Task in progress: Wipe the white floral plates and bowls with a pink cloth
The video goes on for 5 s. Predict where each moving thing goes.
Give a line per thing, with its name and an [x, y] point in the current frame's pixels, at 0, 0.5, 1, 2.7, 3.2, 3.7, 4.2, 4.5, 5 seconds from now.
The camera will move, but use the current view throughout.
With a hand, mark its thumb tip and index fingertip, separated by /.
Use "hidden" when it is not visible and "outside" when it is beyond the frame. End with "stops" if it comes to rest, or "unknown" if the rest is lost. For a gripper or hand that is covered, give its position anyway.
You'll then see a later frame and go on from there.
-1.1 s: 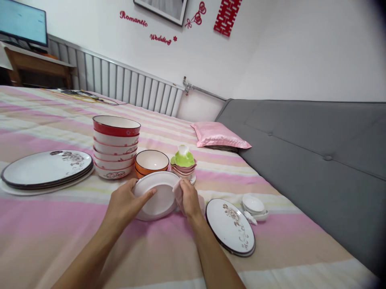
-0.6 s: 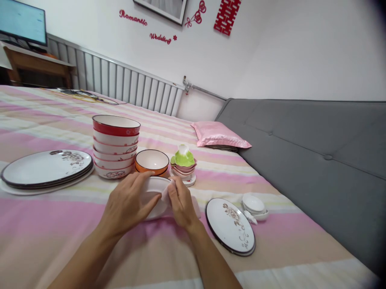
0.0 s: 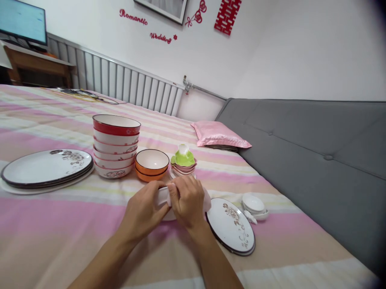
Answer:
pale pink cloth: [206, 200] [204, 204] [201, 205] [182, 192] [200, 205] [201, 206] [212, 199] [207, 195] [205, 195]
left hand: [168, 201]/[166, 191] [171, 198]/[161, 198] [163, 189]/[150, 191] [162, 191]/[150, 192] [158, 188]/[142, 194] unknown
right hand: [170, 183]/[172, 188] [179, 182]/[176, 189] [189, 178]/[182, 190] [192, 177]/[183, 178] [187, 178]/[177, 182] [187, 177]/[179, 184] [181, 178]/[181, 184] [173, 182]/[172, 182] [170, 183]/[170, 177]

